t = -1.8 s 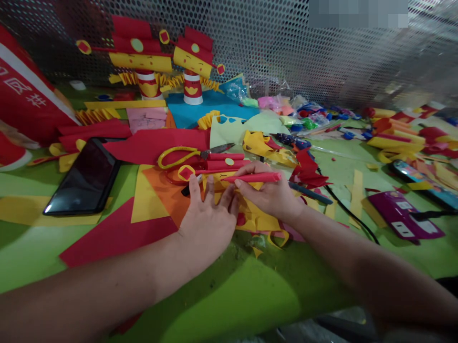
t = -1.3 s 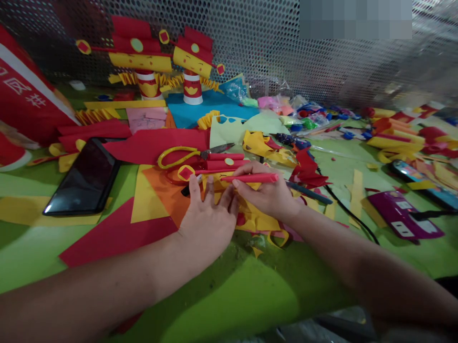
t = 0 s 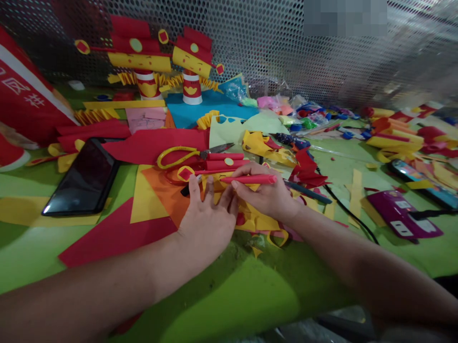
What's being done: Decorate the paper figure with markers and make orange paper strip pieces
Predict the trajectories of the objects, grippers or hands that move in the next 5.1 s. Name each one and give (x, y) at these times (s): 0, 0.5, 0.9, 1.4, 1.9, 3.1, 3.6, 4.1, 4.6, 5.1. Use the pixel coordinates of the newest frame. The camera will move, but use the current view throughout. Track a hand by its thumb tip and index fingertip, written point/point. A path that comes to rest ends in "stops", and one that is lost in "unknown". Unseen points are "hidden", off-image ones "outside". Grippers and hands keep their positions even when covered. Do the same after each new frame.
red marker: (249, 179) (310, 154) (326, 149) (295, 179) (279, 191) (188, 126) (176, 143) (181, 148) (185, 150) hidden
yellow paper figure head with red hat: (225, 170) (229, 173) (232, 173) (232, 172) hidden (231, 173) (225, 176) (259, 124) (251, 129) (174, 134)
left hand: (222, 211)/(235, 194) (224, 211)/(237, 198) (237, 212)/(246, 194) (232, 208)/(231, 163) unknown
right hand: (234, 183)/(233, 183) (272, 157)/(275, 157) (285, 150)/(286, 151) (264, 183)/(266, 182) (249, 201)/(255, 198) (259, 169)/(259, 171) (253, 177)/(255, 174) (289, 137)/(298, 137) (277, 141)/(288, 139) (209, 132)/(206, 127)

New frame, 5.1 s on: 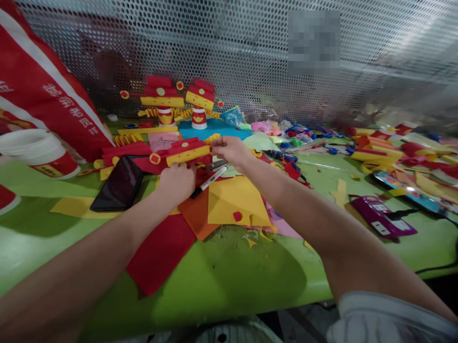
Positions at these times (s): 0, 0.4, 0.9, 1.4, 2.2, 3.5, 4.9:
yellow paper square: (236, 202) (236, 202) (236, 202) (236, 202) (236, 202) (239, 192) (235, 170)
left hand: (194, 176)/(192, 171) (198, 174)/(192, 171) (199, 173)/(201, 160) (199, 174)/(196, 164) (199, 175)/(198, 156) (228, 192)/(223, 192) (225, 190)/(223, 194)
right hand: (214, 150)/(212, 146) (235, 142)/(230, 142) (222, 137)/(216, 137) (208, 141)/(204, 142) (273, 144)/(271, 138) (248, 215)/(247, 221) (265, 189)/(261, 171)

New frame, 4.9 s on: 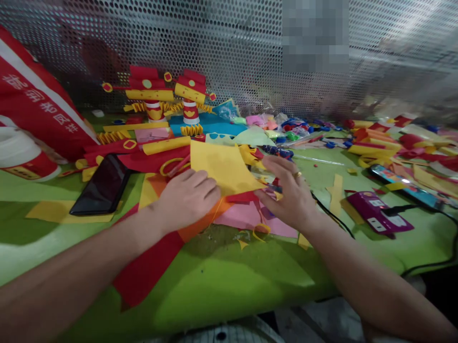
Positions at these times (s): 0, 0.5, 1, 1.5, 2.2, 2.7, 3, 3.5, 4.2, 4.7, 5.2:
yellow paper square: (223, 169) (212, 191) (219, 192) (219, 200) (270, 153) (256, 172) (233, 173) (232, 172) (221, 184) stops
orange paper sheet: (200, 223) (200, 223) (200, 223) (200, 223) (200, 223) (200, 223) (201, 198) (204, 202) (175, 194) stops
left hand: (213, 191)/(212, 195) (210, 219)/(208, 221) (217, 224)/(215, 220) (211, 233)/(209, 237) (206, 239)/(214, 228) (191, 230)/(204, 219) (182, 220)/(190, 222) (188, 227)/(197, 225) (184, 226)/(192, 222) (189, 221)/(191, 225) (193, 222)/(194, 226)
right hand: (256, 189)/(251, 170) (237, 216)/(236, 213) (249, 201)/(247, 205) (242, 216)/(243, 222) (280, 173)/(278, 174) (268, 181)/(258, 180) (258, 183)/(246, 183) (250, 190)/(241, 192) (242, 203)/(232, 205) (234, 210)/(228, 200) (213, 216)/(212, 218)

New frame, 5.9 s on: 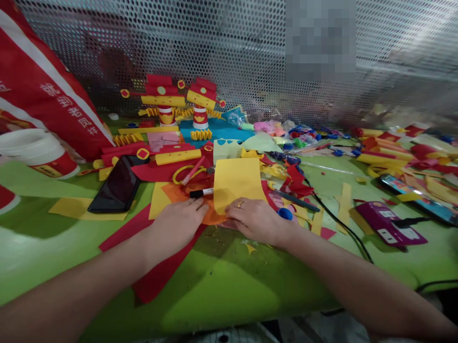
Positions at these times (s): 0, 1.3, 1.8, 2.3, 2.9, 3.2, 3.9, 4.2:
yellow paper square: (238, 183) (232, 183) (234, 181) (229, 179) (230, 185) stops
large red paper offcut: (157, 272) (157, 272) (157, 272) (157, 272) (153, 252) (153, 252) (160, 263) (200, 200)
orange paper sheet: (205, 209) hidden (209, 208) (213, 205) (219, 211) stops
right hand: (224, 221)/(229, 223) (223, 228)/(216, 214) (226, 216)/(227, 220) (229, 217)/(225, 212) (172, 267)/(172, 259) (176, 265)/(173, 257) (162, 311)/(162, 298) (230, 228)/(227, 242)

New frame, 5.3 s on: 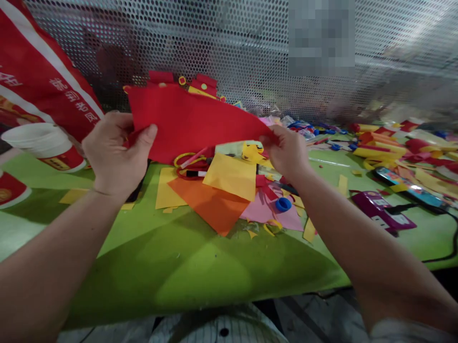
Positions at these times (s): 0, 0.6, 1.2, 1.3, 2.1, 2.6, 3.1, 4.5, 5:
yellow paper square: (231, 176) (227, 174) (250, 159) (253, 155) (243, 168) (214, 191) (215, 184) (218, 197) (216, 203)
large red paper offcut: (190, 122) (177, 142) (198, 162) (198, 160) (190, 155) (182, 154) (174, 154) stops
left hand: (152, 130)/(148, 122) (162, 153)/(174, 147) (178, 179)/(190, 180) (171, 175)/(185, 176) (194, 189)/(194, 168) (183, 169)/(188, 164) (221, 220)/(224, 207) (218, 227)/(215, 214) (219, 222)/(221, 212)
right hand: (260, 139)/(255, 138) (232, 197)/(229, 189) (271, 162)/(268, 161) (279, 156)/(275, 155) (265, 166)/(258, 166) (233, 205)/(232, 208) (225, 216)/(226, 219) (244, 173)/(238, 174) (237, 136)/(233, 136)

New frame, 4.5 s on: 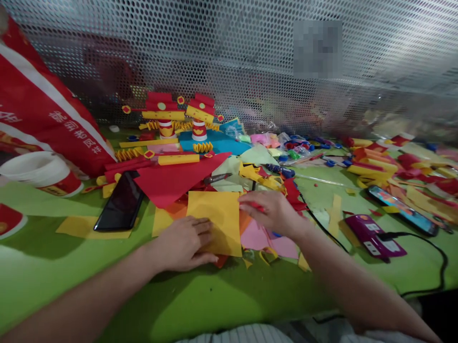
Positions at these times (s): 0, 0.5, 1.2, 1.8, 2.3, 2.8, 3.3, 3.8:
yellow paper square: (216, 221) (214, 226) (210, 233) (201, 256) (209, 191) (216, 169) (213, 172) (213, 172)
orange paper sheet: (243, 222) (243, 222) (243, 222) (243, 222) (243, 222) (243, 222) (243, 212) (241, 201)
left hand: (216, 258)/(213, 241) (217, 252)/(219, 239) (230, 182)/(227, 173) (219, 222)/(214, 210) (202, 173)/(194, 176) (204, 173)/(204, 156) (220, 241)/(223, 216) (178, 219)/(202, 213)
right hand: (241, 206)/(236, 205) (235, 155)/(231, 154) (230, 153)/(230, 154) (245, 229)/(242, 231) (269, 211)/(263, 206) (250, 232)/(243, 230) (284, 219)/(271, 218) (281, 202)/(278, 198)

